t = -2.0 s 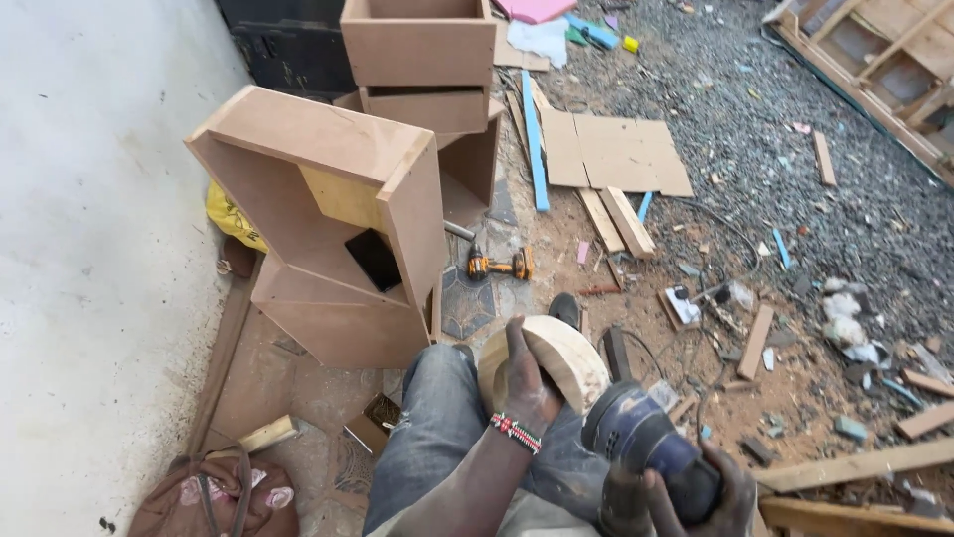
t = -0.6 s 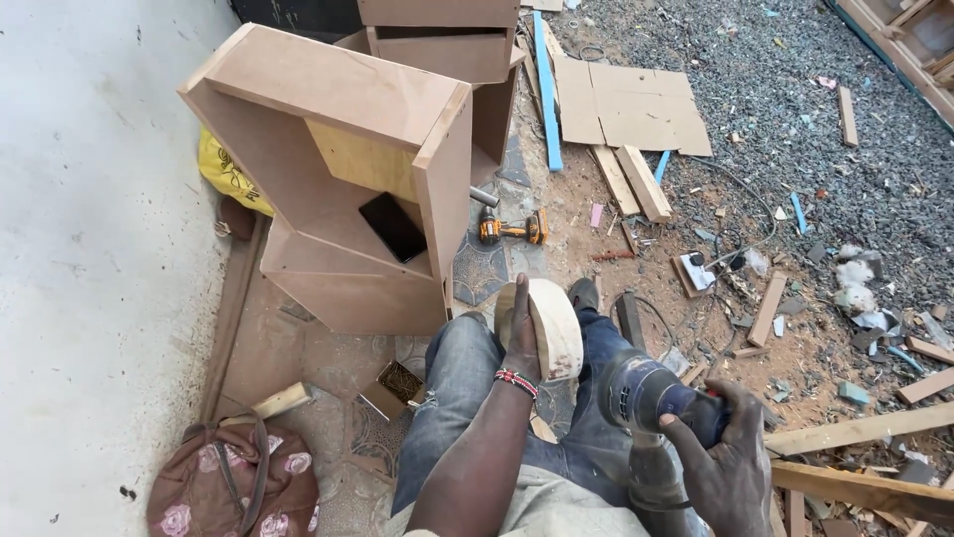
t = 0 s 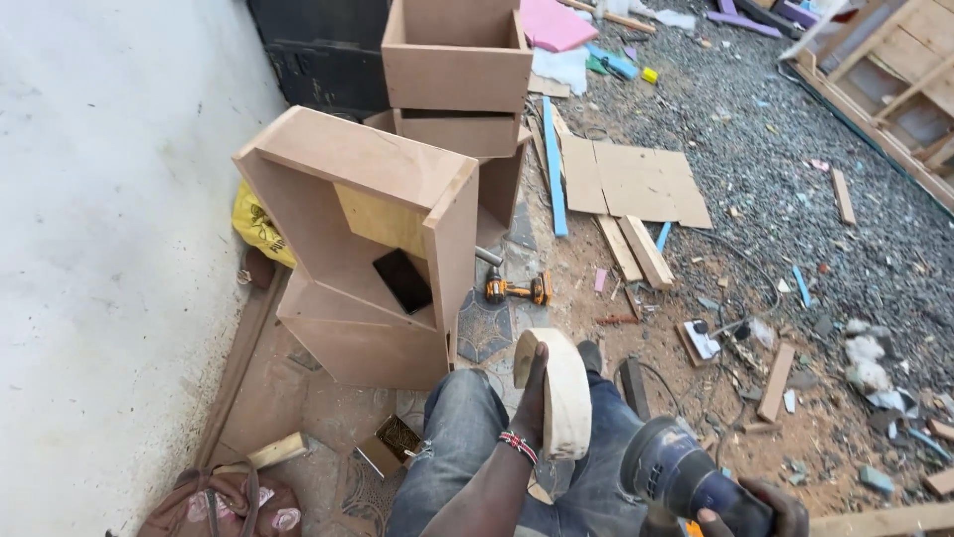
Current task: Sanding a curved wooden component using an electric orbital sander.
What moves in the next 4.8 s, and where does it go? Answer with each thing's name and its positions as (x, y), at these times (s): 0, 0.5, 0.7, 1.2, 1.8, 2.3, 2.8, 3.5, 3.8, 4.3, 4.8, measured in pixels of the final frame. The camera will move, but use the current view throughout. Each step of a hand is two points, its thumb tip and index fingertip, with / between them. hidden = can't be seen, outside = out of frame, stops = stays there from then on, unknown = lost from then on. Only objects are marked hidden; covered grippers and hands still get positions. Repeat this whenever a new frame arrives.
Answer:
curved wooden piece: (565, 391) (561, 403) (556, 403) (573, 407) (579, 411) (580, 405) (587, 414) (578, 412) (579, 417) (581, 427) (578, 425)
blue electric orbital sander: (689, 480) (668, 474) (672, 464) (663, 467) (649, 463) (643, 462) (662, 457) (642, 460) (644, 461) (656, 459) (643, 463)
left hand: (539, 352)/(554, 360) (526, 359)/(547, 364) (518, 363)/(544, 362) (545, 347)/(553, 362) (557, 353)/(562, 369) (562, 365)/(568, 374) (569, 368)/(576, 379) (559, 369)/(570, 379) (558, 374)/(570, 383) (556, 375)/(572, 389) (549, 377)/(576, 380)
right hand: (703, 508)/(747, 481) (681, 491)/(723, 478) (683, 483)/(731, 473) (666, 480)/(705, 453) (655, 473)/(690, 449) (652, 474)/(685, 450) (669, 468)/(701, 445) (656, 468)/(688, 445) (658, 471)/(693, 448) (661, 463)/(700, 448) (657, 468)/(690, 441)

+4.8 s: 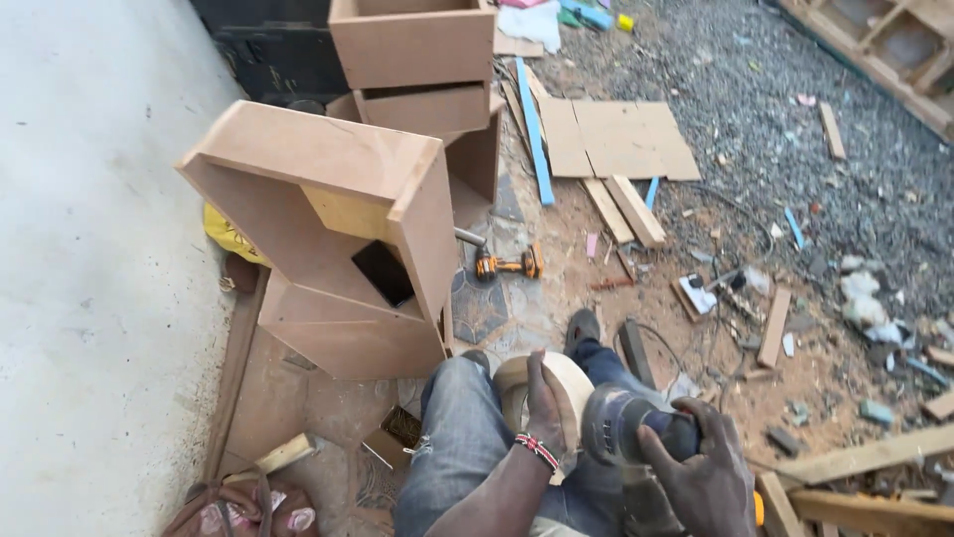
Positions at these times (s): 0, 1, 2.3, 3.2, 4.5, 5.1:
curved wooden piece: (568, 395) (567, 391) (562, 390) (560, 390) (543, 373) (552, 377)
blue electric orbital sander: (634, 431) (640, 431) (639, 441) (644, 438) (719, 441) (634, 419)
left hand: (535, 351)/(564, 350) (528, 349)/(550, 362) (511, 357)/(538, 355) (505, 360)/(534, 354) (489, 347)/(525, 334) (509, 338)/(541, 347)
right hand: (647, 436)/(680, 405) (650, 439)/(685, 411) (651, 448)/(685, 421) (651, 449)/(680, 424) (735, 461)/(772, 435) (642, 436)/(668, 403)

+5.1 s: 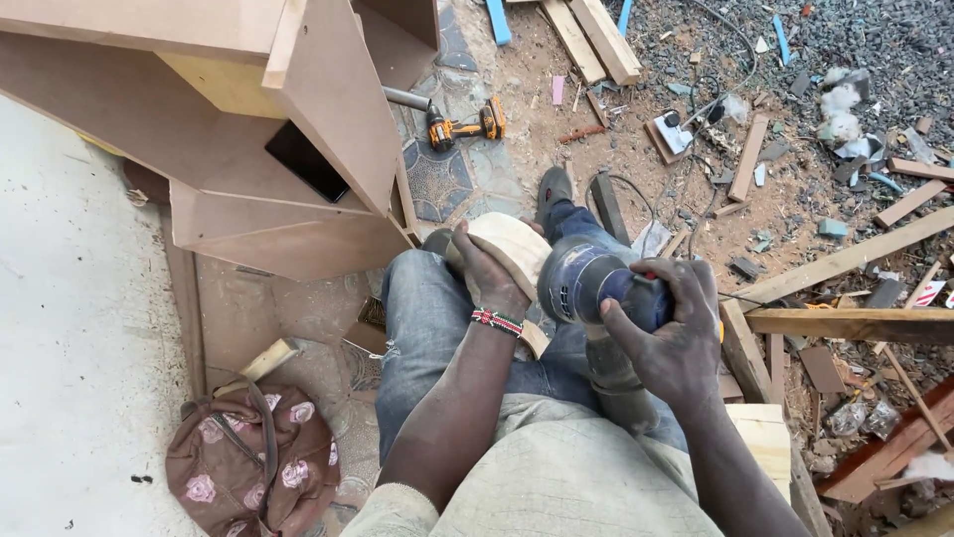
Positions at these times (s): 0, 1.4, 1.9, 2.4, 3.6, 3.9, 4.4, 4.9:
blue electric orbital sander: (599, 288) (621, 290) (607, 293) (612, 292) (614, 293) (615, 293) (614, 295) (623, 294)
left hand: (460, 216)/(498, 221) (479, 217)/(511, 228) (481, 218)/(513, 228) (486, 222)/(512, 234) (480, 221)/(519, 229) (476, 220)/(517, 228) (471, 217)/(513, 226) (465, 217)/(510, 226)
right hand: (608, 304)/(635, 267) (629, 305)/(658, 273) (621, 308)/(650, 275) (628, 305)/(655, 276) (630, 304)/(660, 274) stops

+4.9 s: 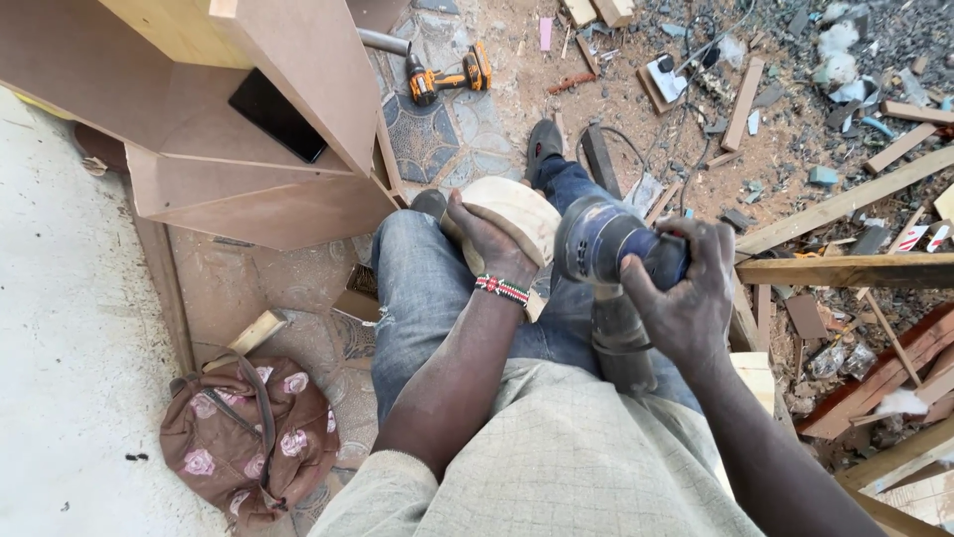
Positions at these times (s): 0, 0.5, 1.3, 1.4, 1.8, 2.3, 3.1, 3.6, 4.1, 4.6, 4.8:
left hand: (449, 175)/(496, 183) (452, 178)/(499, 186) (457, 176)/(497, 192) (454, 178)/(497, 191) (454, 179)/(502, 188) (460, 179)/(504, 193) (478, 187)/(496, 199) (480, 178)/(497, 188) (488, 181)/(503, 185) (489, 171)/(509, 175) (489, 169)/(508, 175)
right hand: (628, 264)/(658, 233) (630, 263)/(662, 230) (625, 263)/(654, 231) (628, 261)/(658, 229) (624, 263)/(657, 231) (630, 258)/(664, 226) (625, 261)/(655, 230) (625, 261)/(659, 227) (625, 263)/(657, 229) (645, 267)/(684, 236) (638, 265)/(679, 234)

